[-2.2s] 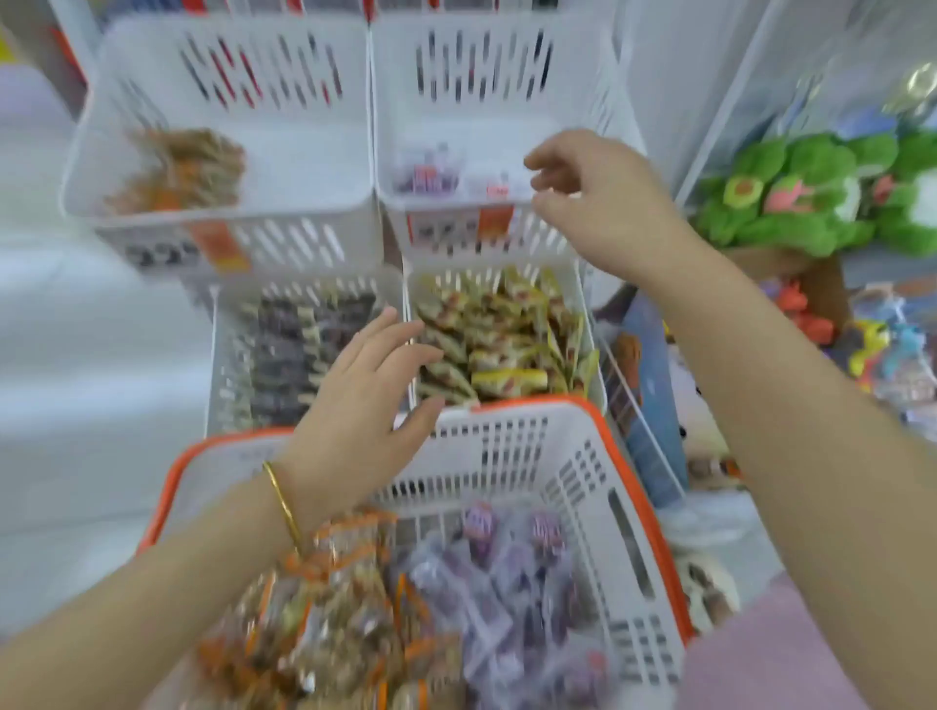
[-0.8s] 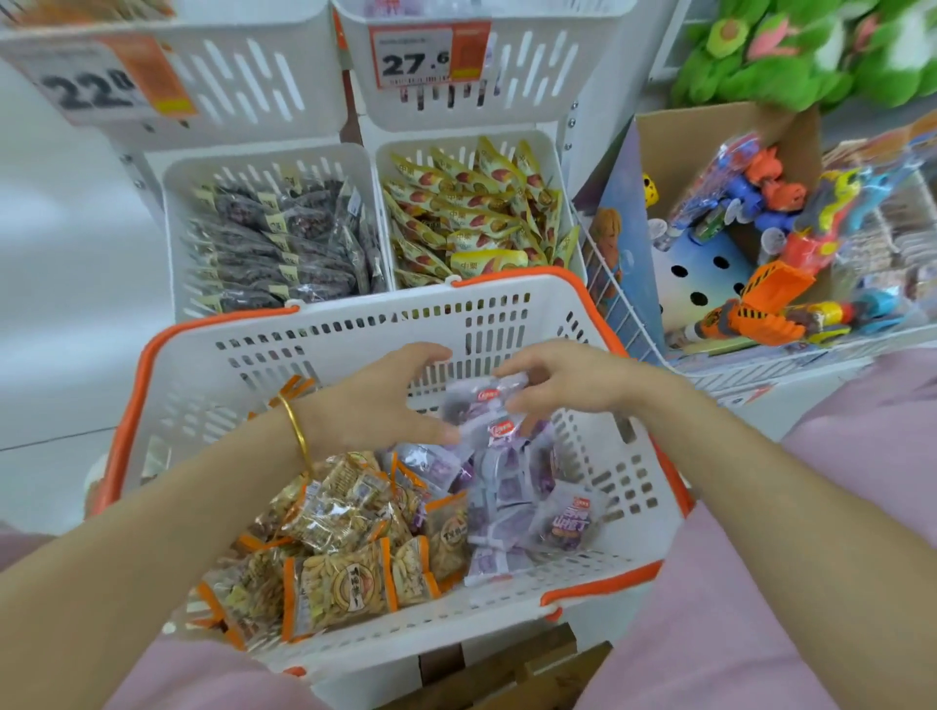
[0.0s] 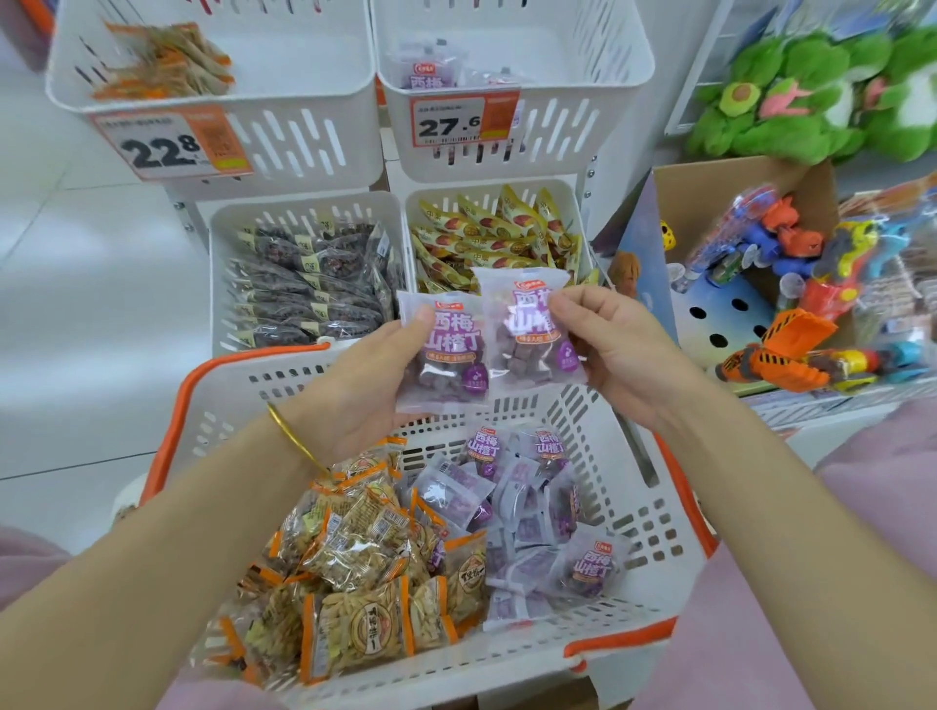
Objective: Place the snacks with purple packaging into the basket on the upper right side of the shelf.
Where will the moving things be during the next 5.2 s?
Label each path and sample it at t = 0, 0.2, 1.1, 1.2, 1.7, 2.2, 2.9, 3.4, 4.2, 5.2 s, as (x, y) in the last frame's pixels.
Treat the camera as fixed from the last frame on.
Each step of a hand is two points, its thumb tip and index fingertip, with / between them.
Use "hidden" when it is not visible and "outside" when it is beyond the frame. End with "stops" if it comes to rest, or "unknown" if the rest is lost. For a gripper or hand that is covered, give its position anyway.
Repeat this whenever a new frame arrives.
pair of purple snack packets: (490, 340) (479, 338) outside outside (466, 66) (462, 58) stops
pair of purple snack packets: hidden hidden hidden hidden hidden hidden (574, 542) (491, 390) (501, 338) (491, 352)
left hand: (442, 312)/(479, 336) (493, 347)/(505, 331) (474, 45)/outside (458, 68)/(428, 49) (456, 63)/(436, 87) (477, 332)/(470, 313) (488, 447)/(490, 425) (517, 430)/(519, 383) (510, 378)/(489, 319) (452, 284)/(455, 327)
right hand: (540, 302)/(541, 314) (508, 312)/(516, 324) outside (528, 2)/outside (482, 64)/(479, 50) (534, 293)/(503, 276) (576, 521)/(558, 498) (516, 384)/(518, 358) (475, 304)/(489, 276) (480, 324)/(490, 315)

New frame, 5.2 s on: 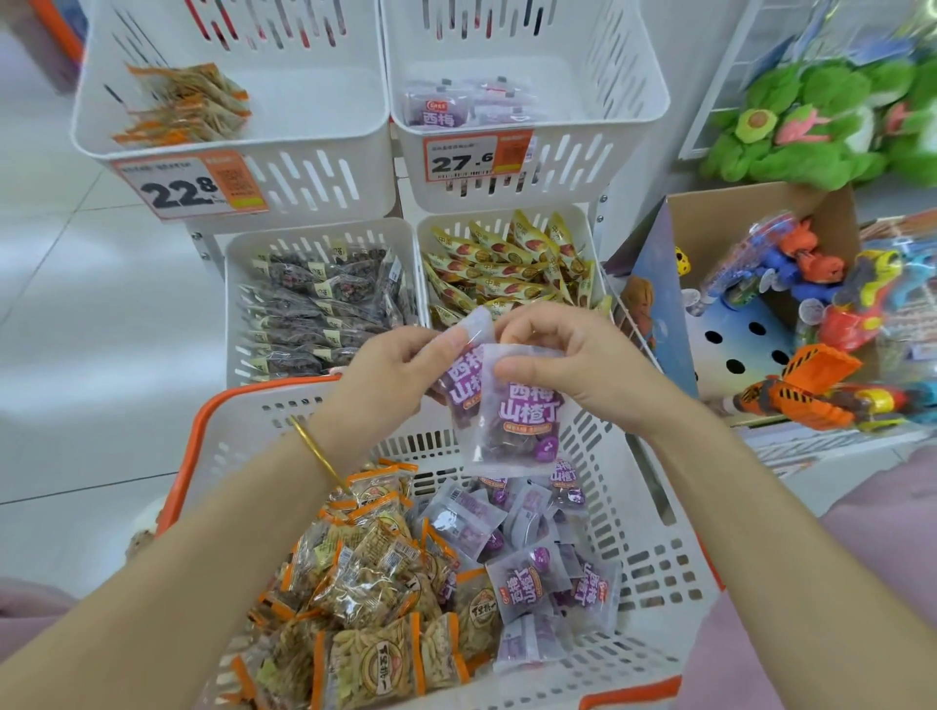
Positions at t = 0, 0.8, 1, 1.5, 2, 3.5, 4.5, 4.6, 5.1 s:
pair of purple snack packets: (505, 398) (520, 3) (459, 14) (441, 67) stops
pair of purple snack packets: hidden hidden hidden hidden hidden (469, 474) (466, 380) (465, 377) (470, 365)
left hand: (466, 328)/(469, 370) (487, 85)/(442, 2) (443, 87)/(409, 36) (431, 76)/(412, 30) (471, 396)/(481, 371) (448, 480)/(427, 483) (434, 387)/(443, 362) (435, 379)/(444, 359) (419, 354)/(430, 344)
right hand: (494, 369)/(504, 361) (528, 20)/outside (464, 21)/outside outside/(426, 11) (535, 351)/(517, 353) (512, 466)/(513, 433) (516, 380)/(512, 402) (515, 375)/(500, 396) (507, 373)/(514, 350)

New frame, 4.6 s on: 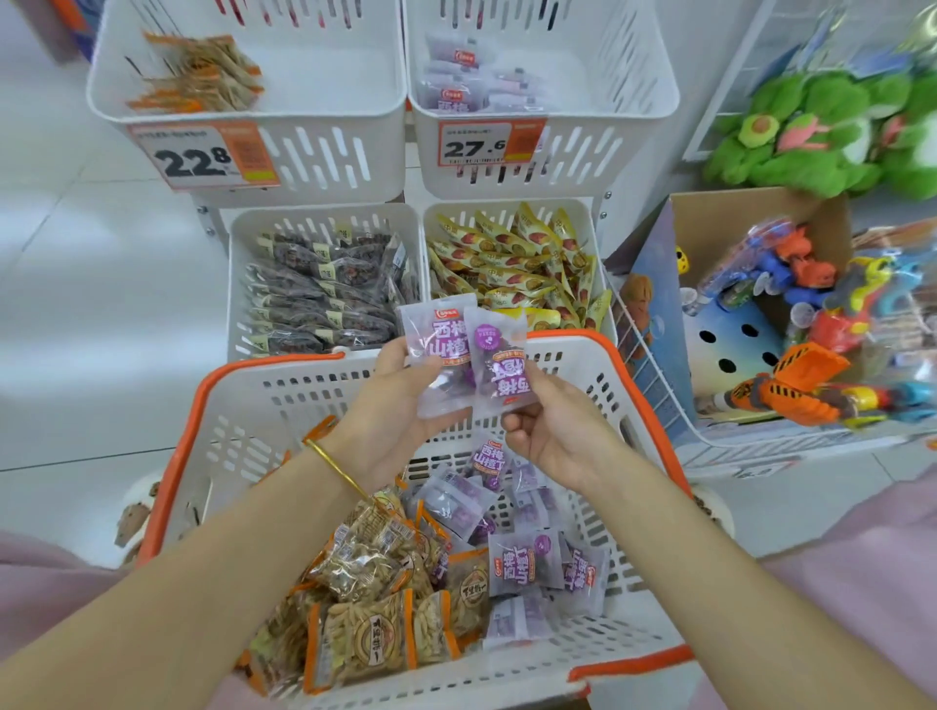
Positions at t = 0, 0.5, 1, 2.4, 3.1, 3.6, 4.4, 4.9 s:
pair of purple snack packets: (468, 359) (474, 346) (489, 343) (509, 47) (501, 44) stops
pair of purple snack packets: hidden hidden hidden hidden (519, 430) (493, 457) (504, 419) (488, 370)
left hand: (441, 357)/(449, 340) (426, 333)/(436, 324) (517, 380)/(478, 324) (460, 54)/(460, 24) (466, 361)/(475, 344) (447, 429)/(462, 412) (490, 428)/(465, 360) (453, 367)/(453, 346)
right hand: (518, 359)/(502, 378) (511, 355)/(518, 333) (487, 319)/(489, 289) (532, 63)/(503, 42) (553, 339)/(523, 333) (486, 447)/(513, 428) (509, 405)/(516, 401) (548, 366)/(538, 368)

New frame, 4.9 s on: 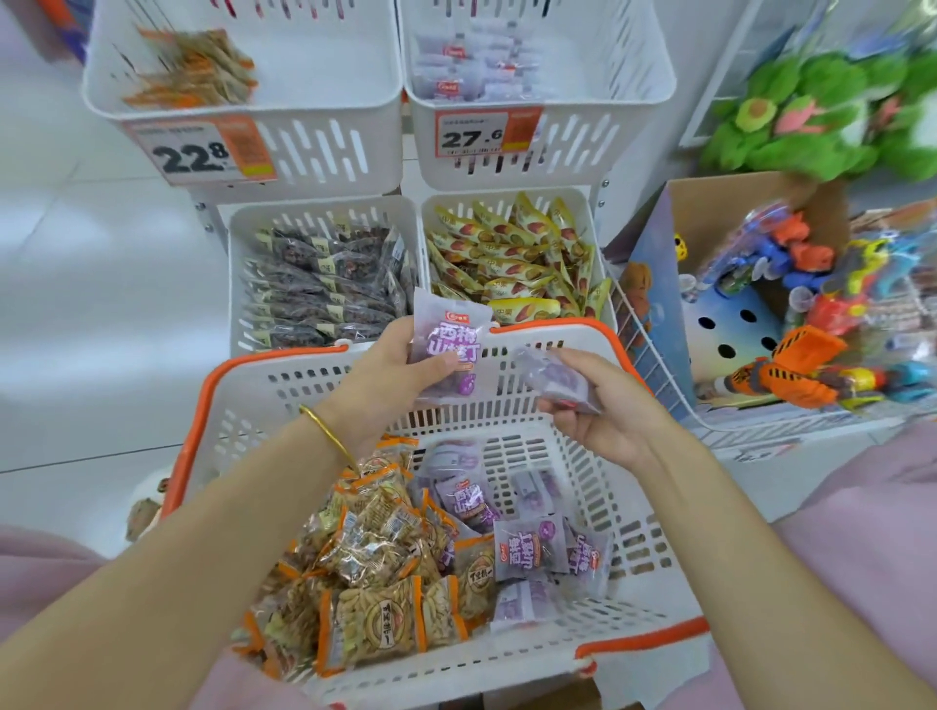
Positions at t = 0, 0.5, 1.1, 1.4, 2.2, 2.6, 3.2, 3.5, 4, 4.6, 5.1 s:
pair of purple snack packets: (490, 359) (487, 355) (484, 371) (494, 338) outside (434, 17) hidden hidden hidden hidden (441, 14)
pair of purple snack packets: (527, 545) (527, 545) (527, 545) (527, 545) (527, 545) (527, 545) (527, 545) (524, 541) (525, 517) (515, 383) (500, 354)
left hand: (456, 357)/(455, 337) (462, 356)/(462, 323) (489, 383)/(473, 346) (505, 392)/(485, 327) (452, 58)/(424, 17) (446, 61)/(425, 36) (470, 393)/(478, 369) (476, 431)/(484, 411) (473, 428)/(484, 412) (468, 405)/(475, 392) (455, 362)/(455, 363)
right hand: (549, 355)/(539, 357) (540, 337)/(490, 344) (499, 382)/(508, 359) (502, 348)/(513, 308) outside (444, 13)/outside (557, 424)/(531, 415) (534, 549)/(518, 499) (511, 528)/(518, 498) (552, 370)/(546, 361) (527, 352)/(518, 339)

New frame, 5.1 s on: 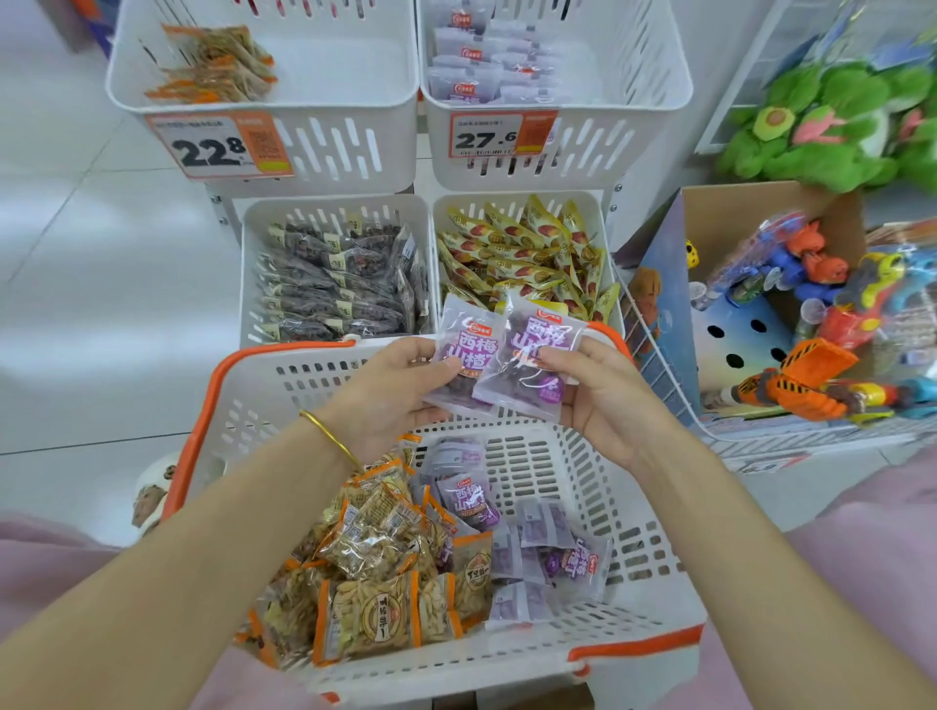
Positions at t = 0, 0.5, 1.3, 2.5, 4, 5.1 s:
pair of purple snack packets: (505, 356) (504, 347) outside (522, 19) stops
pair of purple snack packets: hidden hidden hidden hidden (465, 477) (488, 358)
left hand: (460, 361)/(460, 363) (470, 332)/(489, 323) (527, 40)/outside (485, 18)/(480, 14) (407, 445)/(418, 426) (447, 346)/(468, 344)
right hand: (533, 354)/(524, 341) (516, 359)/(526, 343) outside outside (477, 445)/(476, 456) (549, 329)/(538, 335)

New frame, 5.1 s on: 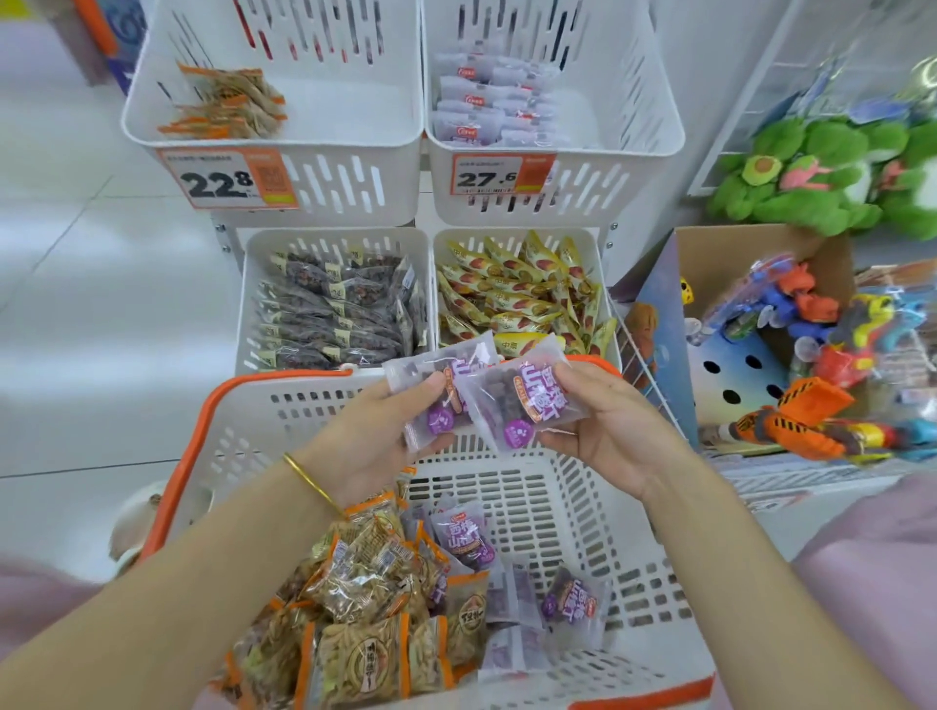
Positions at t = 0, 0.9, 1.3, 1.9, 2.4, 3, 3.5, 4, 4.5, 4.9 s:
pair of purple snack packets: (486, 392) (497, 387) (503, 379) (501, 326) (639, 22) (591, 165) hidden hidden hidden hidden
pair of purple snack packets: (572, 603) (572, 603) (572, 603) (572, 603) (572, 603) (572, 603) (572, 603) (561, 599) (478, 537) (489, 515)
left hand: (446, 379)/(466, 377) (446, 385)/(453, 355) (459, 393)/(473, 358) (509, 362)/(491, 308) (535, 91)/(519, 50) (524, 126)/(525, 107) (482, 443)/(498, 423) (455, 504)/(471, 488) (429, 484)/(441, 466) (430, 462)/(439, 436)
right hand: (548, 364)/(536, 371) (552, 353)/(545, 363) (556, 345)/(552, 354) (529, 292)/(534, 279) (626, 41)/outside (609, 149)/(606, 164) (543, 388)/(520, 387) (574, 584)/(557, 564) (474, 539)/(468, 513) (492, 515)/(490, 497)

